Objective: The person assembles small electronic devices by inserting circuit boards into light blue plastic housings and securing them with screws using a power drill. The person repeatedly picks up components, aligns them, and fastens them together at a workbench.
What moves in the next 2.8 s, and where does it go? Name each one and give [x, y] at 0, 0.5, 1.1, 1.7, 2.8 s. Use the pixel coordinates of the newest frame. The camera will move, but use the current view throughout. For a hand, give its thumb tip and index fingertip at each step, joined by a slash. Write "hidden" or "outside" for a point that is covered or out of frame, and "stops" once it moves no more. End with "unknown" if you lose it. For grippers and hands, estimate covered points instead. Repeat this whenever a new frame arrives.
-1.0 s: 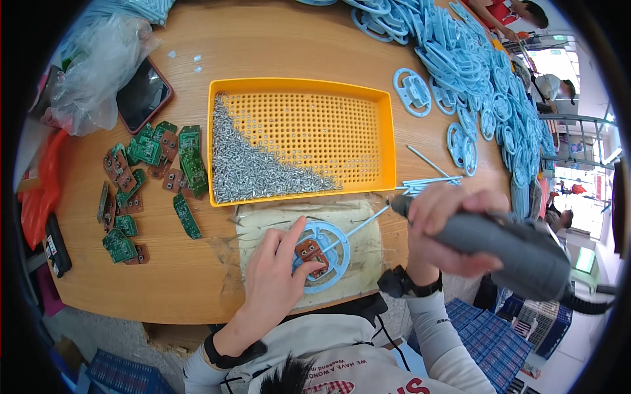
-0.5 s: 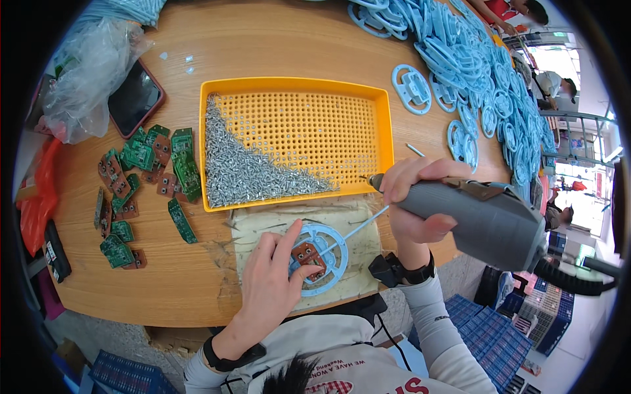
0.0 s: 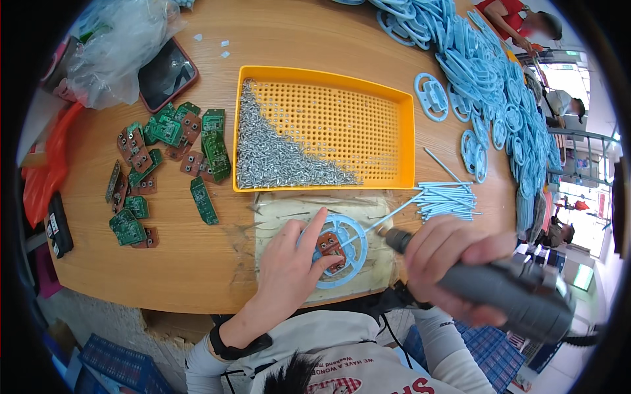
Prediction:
gray electric screwdriver: [485, 284] [433, 314] [456, 315] [457, 307] [416, 317]
left hand: [330, 260]/[322, 211] [327, 253]/[327, 212] [327, 267]/[332, 255] [329, 259]/[333, 226] [329, 251]/[331, 214]
right hand: [489, 342]/[475, 255] [412, 366]/[397, 278] [471, 371]/[446, 298] [470, 360]/[442, 282] [394, 368]/[379, 281]

